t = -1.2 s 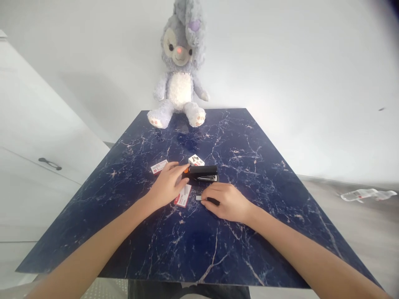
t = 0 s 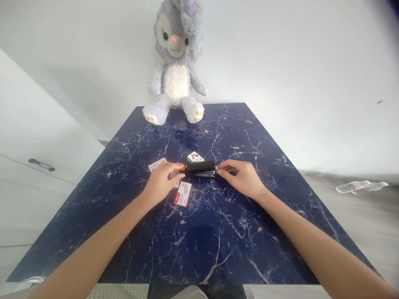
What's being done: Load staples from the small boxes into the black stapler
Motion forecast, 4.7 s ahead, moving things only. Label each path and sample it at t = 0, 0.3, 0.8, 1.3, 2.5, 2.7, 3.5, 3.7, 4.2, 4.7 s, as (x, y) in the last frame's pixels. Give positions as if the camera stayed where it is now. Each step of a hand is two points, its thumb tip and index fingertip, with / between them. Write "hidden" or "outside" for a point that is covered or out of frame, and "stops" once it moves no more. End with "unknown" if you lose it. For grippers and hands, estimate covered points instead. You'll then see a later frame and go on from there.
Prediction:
black stapler with orange button: (199, 169) (198, 168) (198, 168) (199, 169) (198, 168) (198, 169) (199, 168) (199, 168) (188, 170) (188, 171)
left hand: (183, 175)/(183, 168) (183, 175)/(182, 168) (183, 175)/(182, 169) (183, 175)/(182, 169) (183, 175)/(182, 167) (183, 175)/(182, 167) (184, 175)/(182, 167) (184, 175)/(182, 166) (173, 175)/(172, 168) (173, 177)/(174, 168)

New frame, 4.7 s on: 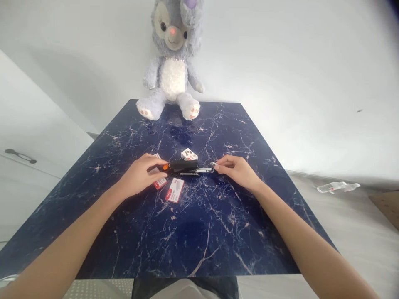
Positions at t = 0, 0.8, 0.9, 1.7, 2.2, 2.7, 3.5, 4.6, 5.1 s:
black stapler with orange button: (182, 168) (188, 169) (188, 169) (188, 169) (204, 173) (205, 172) (204, 174) (195, 178) (194, 178)
red and white staple box with bordered label: (157, 157) (157, 157) (157, 157) (157, 157) (157, 157) (157, 157) (157, 157) (157, 157) (161, 180)
red and white staple box: (160, 183) hidden hidden hidden (160, 178) (179, 195) (174, 186) (184, 188) (185, 198)
red and white staple box: (175, 190) (175, 190) (175, 190) (175, 190) (175, 190) (175, 190) (176, 194) (184, 199) (184, 200)
left hand: (166, 174)/(168, 165) (171, 176)/(172, 167) (171, 176)/(172, 167) (173, 176)/(174, 162) (175, 184)/(178, 171) (169, 203)/(190, 187) (177, 204)/(183, 180) (189, 202)/(192, 167) (165, 188)/(171, 167)
right hand: (216, 167)/(217, 168) (212, 173)/(207, 172) (212, 173)/(207, 173) (199, 195)/(209, 159) (214, 179)/(216, 150) (213, 180)/(214, 152) (213, 180)/(211, 152) (206, 194)/(195, 167) (205, 192)/(195, 168)

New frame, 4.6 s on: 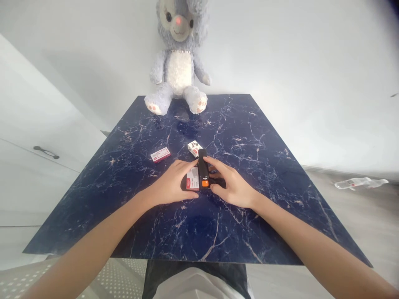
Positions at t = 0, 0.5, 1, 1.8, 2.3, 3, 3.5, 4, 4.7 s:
black stapler with orange button: (203, 169) (203, 169) (204, 170) (203, 169) (205, 169) (206, 169) (205, 169) (215, 163) (276, 147)
red and white staple box with bordered label: (160, 154) (170, 170) (179, 171) (193, 177) (193, 177) (193, 177) (193, 177) (205, 172) (269, 155)
red and white staple box: (193, 179) (193, 188) (193, 188) (193, 188) (193, 188) (193, 188) (193, 188) (205, 183) (267, 163)
red and white staple box: (193, 189) (193, 190) (193, 190) (193, 190) (193, 190) (193, 190) (193, 190) (205, 186) (267, 167)
small white box with dark pictures: (195, 148) (195, 148) (195, 148) (195, 148) (195, 145) (193, 155) (194, 159) (204, 156) (263, 142)
left hand: (197, 192)/(200, 159) (174, 179)/(179, 160) (180, 180)/(183, 158) (193, 166)/(196, 151) (195, 150)/(196, 146) (190, 152)/(192, 146) (186, 174)/(189, 147) (202, 188)/(198, 150) (264, 170)/(258, 139)
right hand: (214, 185)/(203, 158) (213, 183)/(203, 159) (213, 183)/(203, 158) (214, 183)/(203, 159) (214, 182)/(204, 158) (215, 182)/(205, 158) (215, 183)/(206, 157) (227, 163)/(217, 151) (284, 129)/(278, 130)

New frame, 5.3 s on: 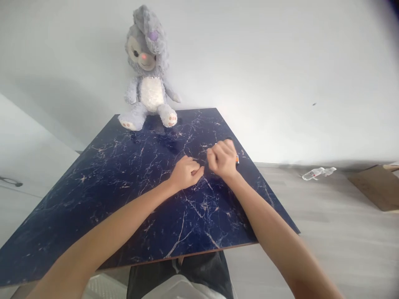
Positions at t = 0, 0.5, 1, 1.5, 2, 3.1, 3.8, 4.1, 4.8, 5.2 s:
left hand: (202, 169)/(190, 178) (177, 176)/(166, 184) stops
right hand: (209, 150)/(214, 160) (182, 174)/(192, 183) (183, 173)/(195, 181) (181, 177)/(192, 182) (179, 178)/(190, 184) (181, 179)/(182, 182) stops

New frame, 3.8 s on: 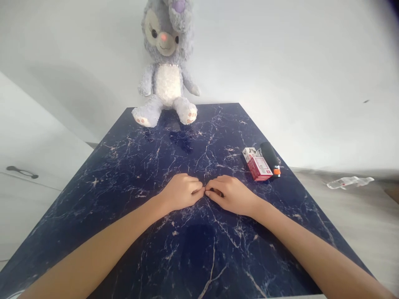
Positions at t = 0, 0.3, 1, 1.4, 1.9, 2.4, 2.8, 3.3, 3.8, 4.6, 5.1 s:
black stapler with orange button: (271, 159) (271, 159) (271, 159) (271, 159) (271, 159) (271, 159) (271, 159) hidden hidden (148, 152) (147, 154)
red and white staple box with bordered label: (262, 167) (262, 167) (262, 167) (262, 167) (262, 167) (262, 167) (262, 167) (245, 167) (228, 168) (137, 159) (138, 160)
small white box with dark pictures: (250, 153) (250, 153) (250, 153) (250, 153) (250, 153) (250, 153) (250, 153) (250, 153) (221, 154) (132, 148) (133, 148)
left hand: (201, 188)/(191, 196) (201, 187)/(192, 196) (202, 187)/(191, 196) (201, 187)/(192, 196) (201, 187)/(192, 196) (202, 186)/(193, 194) (202, 181)/(196, 152) (201, 178)/(195, 151) (192, 172)/(191, 151) (142, 167)/(141, 157) (144, 168)/(143, 157)
right hand: (209, 191)/(208, 194) (209, 192)/(209, 195) (209, 192)/(210, 195) (210, 192)/(210, 196) (210, 192)/(210, 195) (210, 193)/(209, 195) (211, 188)/(208, 165) (246, 153)/(259, 131) (222, 161)/(229, 139) (152, 142)/(151, 144) (148, 152)/(150, 138)

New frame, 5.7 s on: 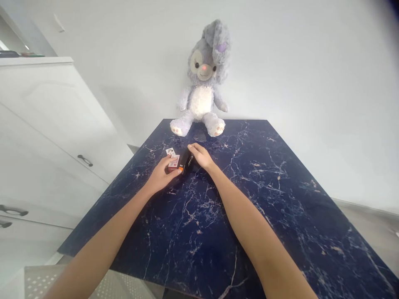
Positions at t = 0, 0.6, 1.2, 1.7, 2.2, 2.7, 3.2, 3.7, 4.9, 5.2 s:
black stapler with orange button: (185, 160) (184, 158) (183, 158) (180, 160) (177, 161) (177, 161) (177, 161) (177, 161) (177, 161) (185, 158)
silver strip of staples: hidden hidden hidden hidden (208, 147) (210, 143) (178, 140) (174, 145) hidden hidden
red and white staple box with bordered label: (173, 162) (168, 159) (166, 158) (160, 156) (164, 163) (162, 154) (166, 154) (166, 155) (163, 152) (160, 161)
left hand: (181, 170)/(179, 159) (174, 164)/(170, 156) (165, 162)/(164, 156) (156, 157)/(155, 153) (165, 164)/(164, 162) (159, 157)/(160, 153) (161, 157)/(162, 154) (160, 157)/(161, 154) (158, 155)/(159, 152) (165, 162)/(164, 155)
right hand: (189, 146)/(189, 151) (197, 141)/(190, 148) (201, 155)/(195, 155) (203, 149)/(201, 147) (210, 145)/(209, 144) (212, 144)/(212, 144) (180, 141)/(178, 138) (177, 145)/(175, 145) (189, 141)/(187, 139) (205, 152)/(204, 146)

